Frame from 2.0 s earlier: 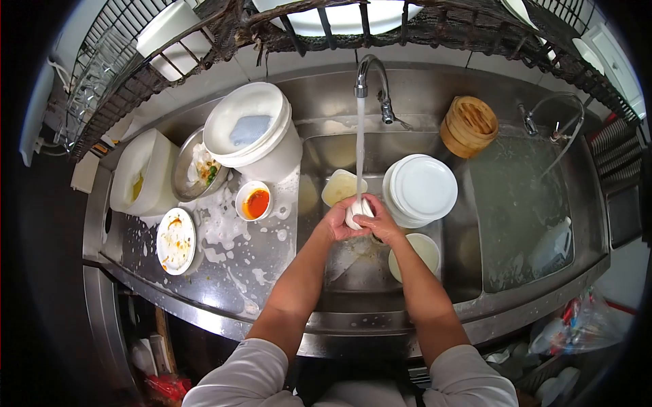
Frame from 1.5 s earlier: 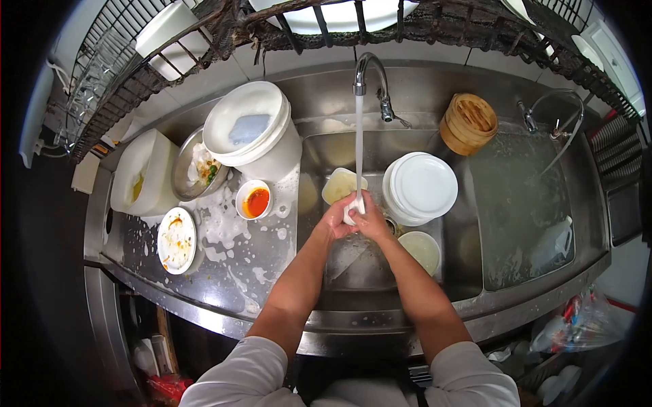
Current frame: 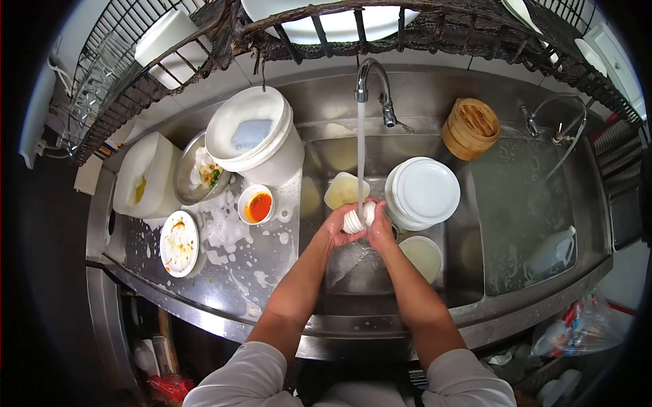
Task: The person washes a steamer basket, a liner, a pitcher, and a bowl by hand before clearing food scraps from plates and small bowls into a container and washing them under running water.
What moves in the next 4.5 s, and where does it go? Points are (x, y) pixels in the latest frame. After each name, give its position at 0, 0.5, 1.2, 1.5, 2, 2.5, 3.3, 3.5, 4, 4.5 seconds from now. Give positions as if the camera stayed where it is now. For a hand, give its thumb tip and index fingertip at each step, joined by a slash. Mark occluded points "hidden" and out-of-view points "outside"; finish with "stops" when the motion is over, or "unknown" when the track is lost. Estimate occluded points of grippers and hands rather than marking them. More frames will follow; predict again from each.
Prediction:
stack of small white dishes: (359, 218) (356, 219) (361, 214) (361, 216) (373, 215) (366, 213) (271, 164) (240, 121) hidden hidden
small white sauce bowl: (256, 205) (256, 205) (256, 205) (256, 205) (256, 205) (256, 205) (256, 205) (256, 205) (314, 206) (359, 217)
left hand: (354, 202)/(363, 207) (356, 202)/(363, 208) (358, 200)/(370, 207) (360, 202)/(371, 210) (370, 200)/(382, 211) (361, 199)/(372, 205) (252, 180)/(245, 178) (240, 208)/(229, 214) (296, 215)/(291, 205) (337, 218)/(323, 218)
right hand: (383, 201)/(365, 200) (363, 206)/(363, 199) (360, 216)/(365, 199) (361, 218)/(365, 201) (377, 209)/(380, 195) (360, 220)/(367, 200) (265, 159)/(272, 137) (237, 122)/(238, 103) (346, 195)/(339, 204) (368, 227)/(365, 218)

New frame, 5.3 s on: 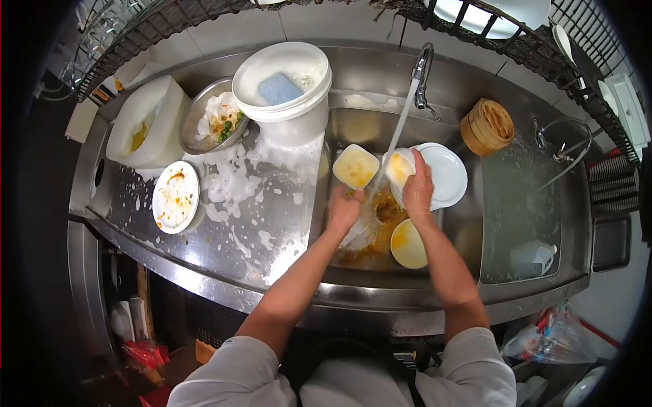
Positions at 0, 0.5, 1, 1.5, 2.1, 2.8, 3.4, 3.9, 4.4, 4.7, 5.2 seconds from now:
small white sauce bowl: (400, 168) (386, 186) (376, 173) (346, 175) (265, 157) stops
sauce-stained white plate: (175, 197) (175, 197) (175, 197) (175, 197) (184, 195) (326, 224) (371, 202) (372, 205) (399, 192) hidden hidden
stack of white plates: (441, 175) (441, 175) (441, 175) (441, 175) (441, 175) (432, 177) (423, 167) (422, 165) (434, 165) (428, 172) (425, 177)
left hand: (360, 189)/(345, 185) (388, 193)/(392, 190) (370, 185)/(371, 172) (333, 184)/(325, 176) (164, 208)/(162, 207) (285, 227)/(278, 218) (351, 212)/(339, 206) (352, 216)/(341, 209) (383, 202)/(372, 195) (412, 204)/(399, 199) (387, 234)/(387, 226)
right hand: (414, 176)/(413, 153) (390, 163)/(377, 163) (379, 183)/(384, 178) (358, 179)/(355, 172) (290, 181)/(291, 183) (445, 191)/(436, 194) (440, 172)/(443, 175) (444, 178)/(443, 171) (456, 183)/(449, 173) (450, 186)/(448, 179) (452, 194)/(462, 190)

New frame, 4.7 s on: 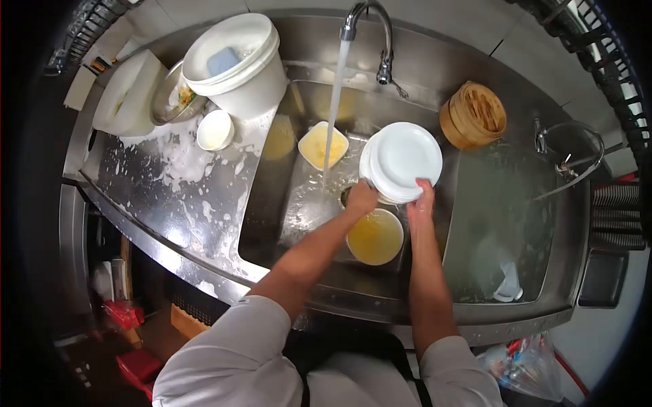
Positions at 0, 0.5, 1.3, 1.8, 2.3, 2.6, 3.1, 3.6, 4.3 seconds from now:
large round white bowl: (374, 236) (365, 231) (327, 171) (241, 164) (175, 194) (163, 191) (173, 190) (176, 200) (157, 216)
blue sponge: (223, 61) (223, 61) (223, 61) (223, 61) (220, 61) (218, 31) (200, 141) (202, 215) (208, 212)
chrome faucet lever: (399, 90) (399, 90) (399, 90) (405, 90) (382, 57) stops
left hand: (374, 194)/(362, 186) (348, 222)/(350, 213) (304, 178)/(304, 156) (226, 192)/(217, 162) (175, 221)/(165, 198) (175, 211)/(157, 187) (180, 210)/(158, 186) (184, 221)/(159, 205) (159, 219)/(146, 205)
right hand: (418, 180)/(421, 172) (417, 189)/(432, 186) (359, 164)/(362, 154) (425, 93)/(407, 89) (210, 74)/(211, 55) (186, 56)/(204, 35) (211, 220)/(208, 198) (207, 223)/(200, 212) (205, 219)/(203, 216)

